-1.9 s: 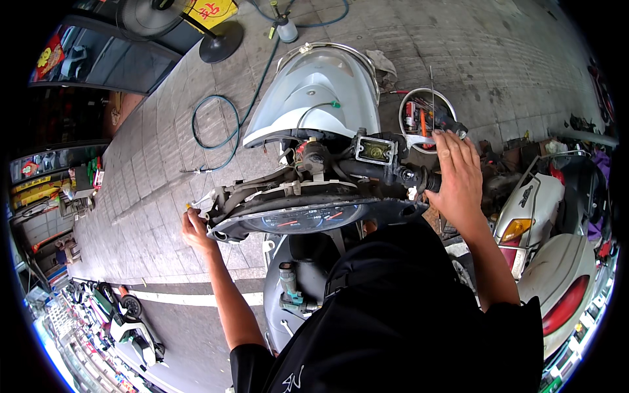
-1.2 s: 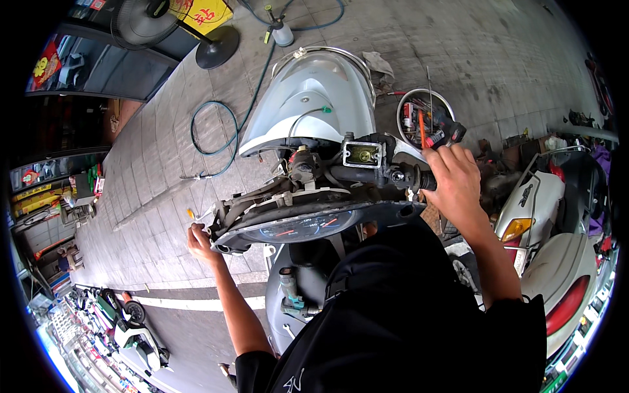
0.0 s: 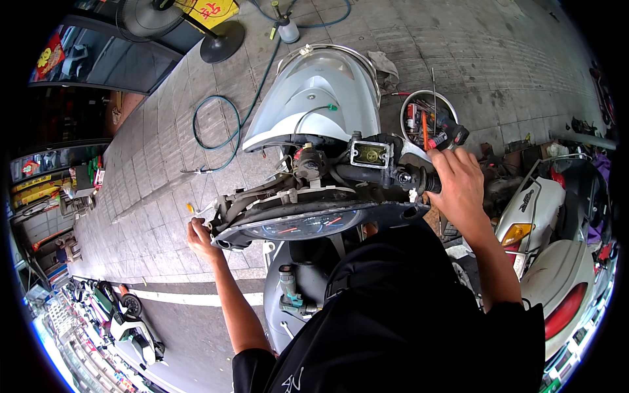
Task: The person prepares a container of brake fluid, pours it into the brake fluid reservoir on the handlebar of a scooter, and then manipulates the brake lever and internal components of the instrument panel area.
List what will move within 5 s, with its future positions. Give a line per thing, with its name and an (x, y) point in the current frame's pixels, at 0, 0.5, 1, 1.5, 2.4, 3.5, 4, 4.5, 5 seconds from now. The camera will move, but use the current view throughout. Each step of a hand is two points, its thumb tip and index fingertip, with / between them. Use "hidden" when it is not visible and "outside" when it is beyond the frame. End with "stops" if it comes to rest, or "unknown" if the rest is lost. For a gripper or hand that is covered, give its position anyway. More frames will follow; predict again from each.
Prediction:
silver front brake lever: (418, 150) (418, 136) (413, 127) (414, 123) (414, 125) (414, 125) (417, 128) (416, 129) (416, 133)
left hand: (193, 218)/(204, 220) (194, 219)/(205, 221) (201, 228)/(212, 228) stops
right hand: (430, 191)/(431, 154) (431, 185)/(431, 128) (433, 173)/(428, 115) (432, 170)/(426, 116) (435, 173)/(427, 113) (436, 173)/(426, 115) (438, 174)/(428, 118) (436, 175)/(429, 124) (435, 175)/(429, 130)

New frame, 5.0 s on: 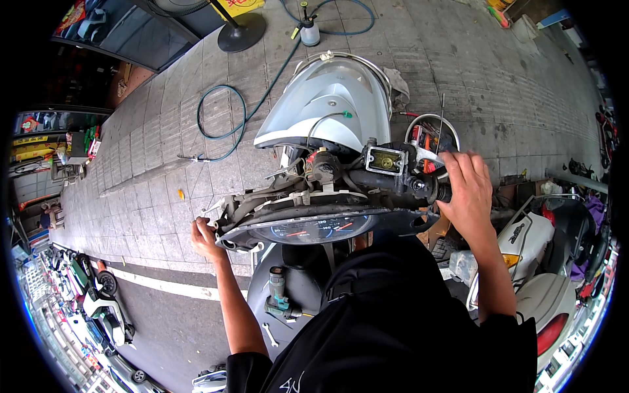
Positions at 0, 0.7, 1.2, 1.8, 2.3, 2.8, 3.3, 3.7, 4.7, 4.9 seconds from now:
right hand: (441, 198)/(444, 155) (441, 200)/(444, 162) (440, 199)/(447, 140) (441, 199)/(448, 143) (440, 200)/(447, 152) (440, 198)/(444, 166) (440, 199)/(447, 141) (441, 199)/(446, 141) (440, 201)/(446, 153) (439, 199)/(445, 150)

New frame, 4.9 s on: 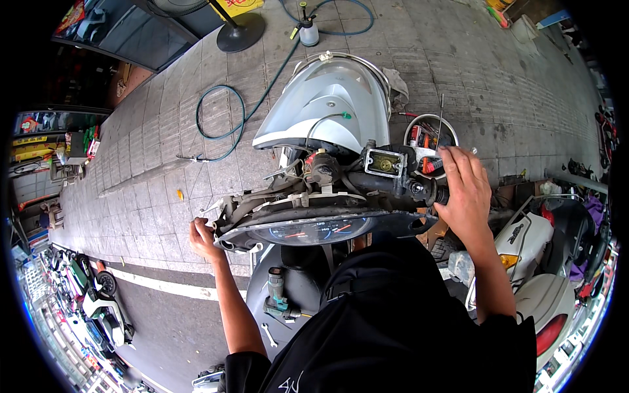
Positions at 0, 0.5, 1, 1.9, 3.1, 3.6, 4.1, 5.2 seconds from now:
scooter handlebar with instrument panel: (314, 218) (314, 218) (314, 218) (320, 218) (313, 215) (311, 219) (298, 281) (308, 320)
left hand: (195, 218)/(206, 219) (195, 217)/(207, 220) (195, 217)/(207, 220) (197, 216)/(209, 219) (207, 187)/(213, 192) (208, 181)/(214, 186) (214, 182)/(214, 185) (234, 227)/(230, 217)
right hand: (438, 199)/(443, 151) (438, 203)/(443, 154) (438, 200)/(445, 145) (441, 204)/(446, 163) (436, 150)/(443, 120) (423, 171)/(429, 154) (448, 135)/(455, 95) unknown

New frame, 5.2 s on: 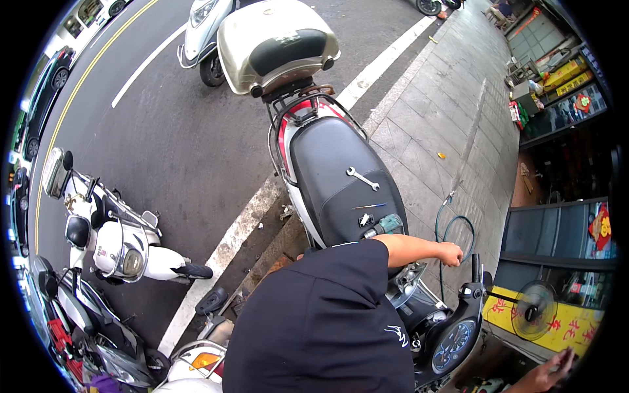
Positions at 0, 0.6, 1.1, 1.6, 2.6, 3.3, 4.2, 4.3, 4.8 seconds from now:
scooter handlebar with instrument panel: (458, 349) (455, 353) (449, 346) (440, 350) (432, 336) stops
left hand: (456, 267)/(456, 264) (476, 270)/(477, 267) (480, 269)/(478, 264) (483, 274)/(480, 269) (476, 262)/(474, 254) (481, 255)/(480, 251) stops
right hand: (554, 346)/(562, 343) (424, 383)/(445, 384) (407, 386)/(428, 386) outside (386, 391)/outside (389, 390)/outside (390, 390)/outside (389, 390)/outside (386, 390)/outside

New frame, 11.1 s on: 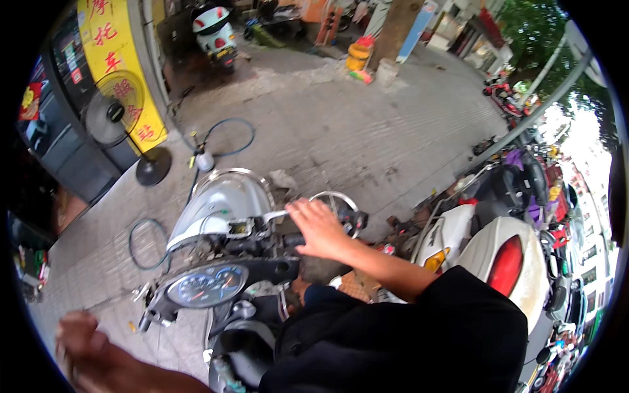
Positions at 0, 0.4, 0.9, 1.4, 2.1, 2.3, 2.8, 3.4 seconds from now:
scooter handlebar with instrument panel: (208, 278) (210, 270) (213, 277) (219, 288) (222, 287) (219, 284) (219, 280) (218, 288)
left hand: (84, 328)/(88, 309) (121, 288)/(121, 284) (136, 282)/(136, 286) (139, 300)/(141, 304) (138, 300)/(141, 304) (138, 297)/(141, 301) (136, 292)/(138, 296) (143, 308)/(147, 311)
right hand: (302, 243)/(294, 203) (306, 240)/(297, 205) (310, 241)/(300, 209) (310, 239)/(293, 201) (314, 241)/(294, 208) (312, 238)/(291, 197) (314, 241)/(299, 205) (308, 233)/(292, 197)

